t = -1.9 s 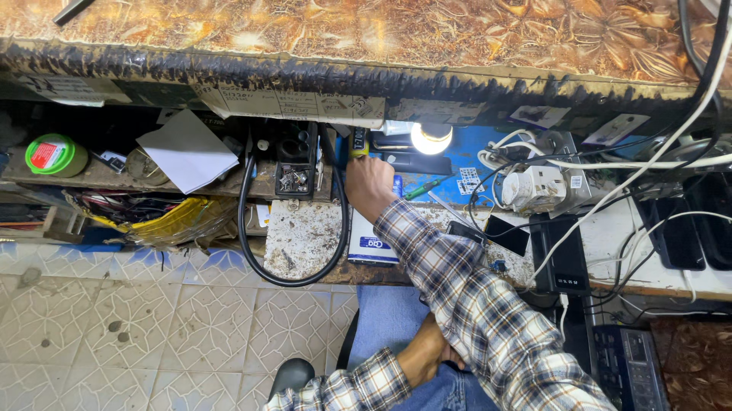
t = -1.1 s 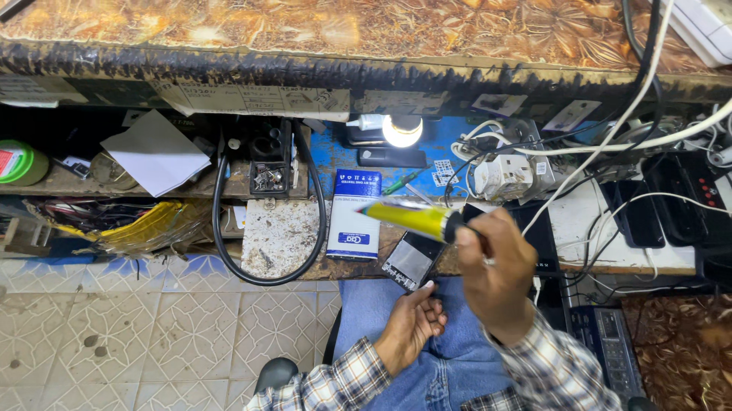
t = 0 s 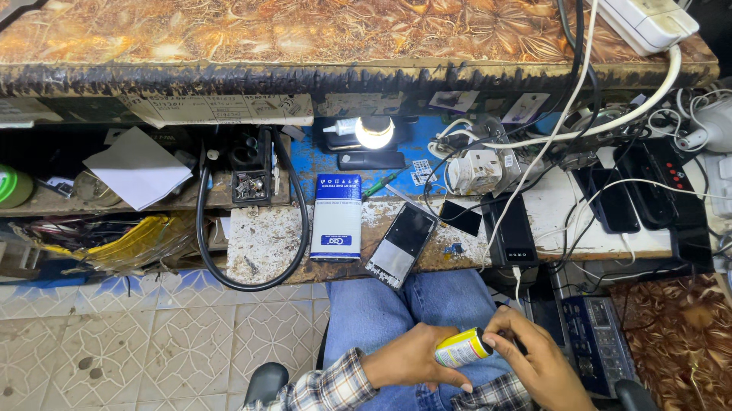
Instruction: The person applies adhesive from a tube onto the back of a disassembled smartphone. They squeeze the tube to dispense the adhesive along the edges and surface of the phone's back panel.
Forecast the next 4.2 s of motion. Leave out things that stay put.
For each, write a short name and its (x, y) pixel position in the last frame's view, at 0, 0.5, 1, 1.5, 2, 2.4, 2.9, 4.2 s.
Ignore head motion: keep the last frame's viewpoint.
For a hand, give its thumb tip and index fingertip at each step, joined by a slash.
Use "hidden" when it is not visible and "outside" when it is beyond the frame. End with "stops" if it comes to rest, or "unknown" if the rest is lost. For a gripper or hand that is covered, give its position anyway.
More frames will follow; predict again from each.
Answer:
yellow and white adhesive tube: (457, 348) (454, 340) (433, 304) (408, 289) (426, 297) (439, 302) (538, 302) (527, 329)
disassembled black smartphone: (401, 244) (401, 244) (401, 244) (401, 244) (401, 244) (401, 244) (412, 235) (410, 349)
left hand: (469, 390)/(460, 359) (464, 374)/(453, 345) (460, 336)/(450, 313) (432, 290)/(424, 291) (428, 303)/(432, 283) (438, 312)/(443, 288) (434, 271)/(413, 237) (410, 329)/(445, 321)
right hand: (489, 334)/(489, 339) (492, 332)/(484, 328) (475, 270)/(466, 265) (468, 269)/(457, 265) (445, 310)/(432, 322) (462, 300)/(432, 311) (566, 297)/(544, 324) (559, 330)/(514, 314)

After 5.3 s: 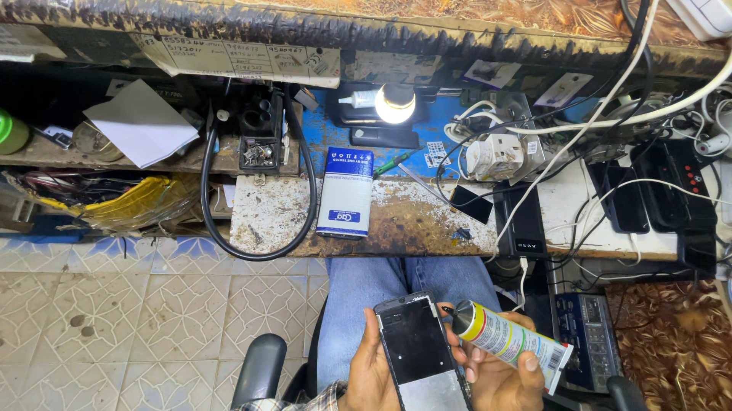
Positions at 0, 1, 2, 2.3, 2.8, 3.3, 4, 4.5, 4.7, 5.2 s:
yellow and white adhesive tube: (511, 341) (512, 357) (512, 359) (510, 359) (511, 358) (513, 359) stops
left hand: (371, 308)/(445, 310) (372, 320)/(431, 315) (376, 322)/(432, 312) (376, 323)/(433, 313) (375, 323)/(425, 314) (374, 321)/(419, 317) (372, 321)/(419, 316) (372, 317)/(418, 315) (372, 321)/(416, 321) (373, 321)/(413, 320)
right hand: (526, 355)/(500, 322) (502, 370)/(507, 331) (499, 369)/(508, 330) (496, 367)/(506, 330) (498, 364)/(505, 332) (499, 365)/(509, 332) (503, 362)/(510, 331) stops

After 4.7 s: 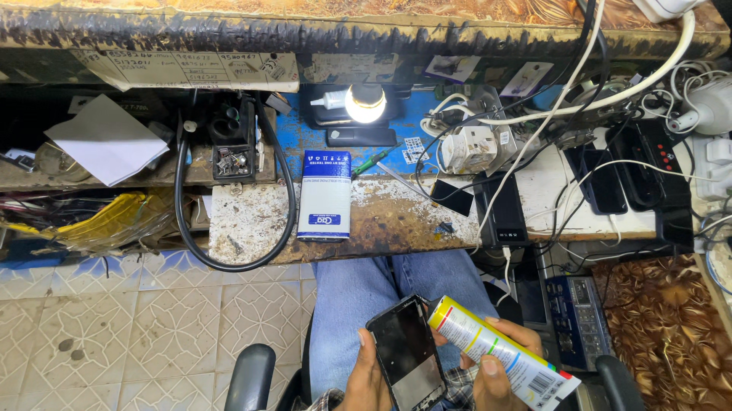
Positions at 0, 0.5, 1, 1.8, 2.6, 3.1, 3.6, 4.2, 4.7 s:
yellow and white adhesive tube: (503, 353) (504, 352) (502, 353) (502, 332) (454, 309) (501, 296) (512, 296) (507, 293) (578, 330)
disassembled black smartphone: (407, 356) (406, 356) (405, 353) (394, 345) (399, 339) (434, 345) (445, 361) (443, 372) (426, 347)
left hand: (358, 326)/(402, 323) (359, 327)/(401, 321) (358, 324)/(401, 317) (344, 312)/(409, 292) (340, 317)/(384, 285) (353, 306)/(418, 304) (384, 316)/(449, 322) (408, 331)/(462, 344) (387, 319)/(441, 312)
right hand: (489, 360)/(496, 325) (491, 357)/(497, 323) (489, 355)/(494, 321) (505, 346)/(491, 310) (466, 311)/(424, 307) (513, 293)/(476, 293) (525, 295)/(482, 293) (520, 297)/(477, 299) (578, 338)/(549, 301)

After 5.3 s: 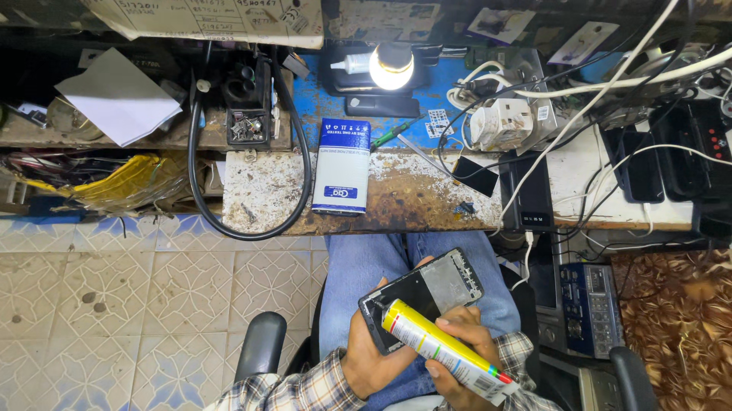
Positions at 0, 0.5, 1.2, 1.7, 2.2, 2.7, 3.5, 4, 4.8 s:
yellow and white adhesive tube: (448, 351) (446, 352) (448, 353) (451, 351) (450, 351) (451, 350) (455, 347) (454, 347) (461, 343)
left hand: (423, 317)/(427, 270) (398, 294)/(431, 267) (389, 285)/(432, 265) (390, 286)/(431, 264) (388, 285)/(430, 265) (414, 308)/(428, 269) (387, 284)/(427, 262) stops
right hand: (432, 363)/(441, 326) (429, 365)/(440, 324) (431, 364)/(441, 325) (433, 364)/(445, 324) (431, 360)/(444, 322) (433, 361)/(445, 321) (437, 360)/(450, 322) (438, 358)/(448, 320) (442, 350)/(456, 316)

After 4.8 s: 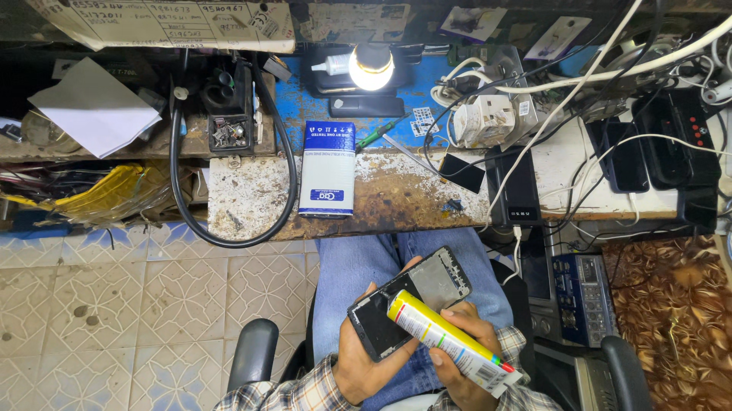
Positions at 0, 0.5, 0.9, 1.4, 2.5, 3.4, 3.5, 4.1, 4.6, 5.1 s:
yellow and white adhesive tube: (452, 341) (458, 339) (460, 336) (458, 340) (465, 335) (463, 336) (463, 336) (470, 331) stops
right hand: (432, 350)/(446, 314) (440, 345)/(453, 313) (445, 342)/(459, 310) (442, 344)/(455, 311) (449, 339)/(463, 308) (447, 340)/(461, 308) (447, 341)/(461, 309) (456, 336)/(471, 305) stops

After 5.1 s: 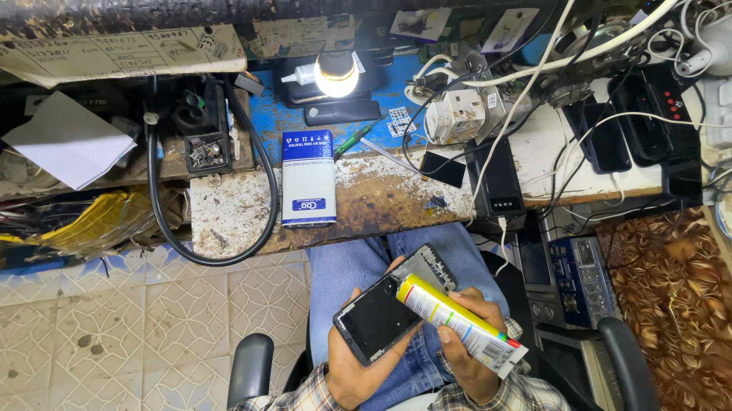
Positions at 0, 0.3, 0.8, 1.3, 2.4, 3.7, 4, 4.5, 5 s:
yellow and white adhesive tube: (460, 324) (458, 326) (463, 321) (468, 318) (473, 313) (475, 311) (476, 311) (478, 306) (481, 305)
right hand: (445, 329)/(459, 298) (443, 331)/(455, 299) (446, 326)/(459, 294) (450, 323)/(465, 293) (455, 317)/(471, 288) (457, 313)/(473, 286) (458, 311)/(474, 285) (464, 308)/(479, 283) (467, 306)/(482, 281)

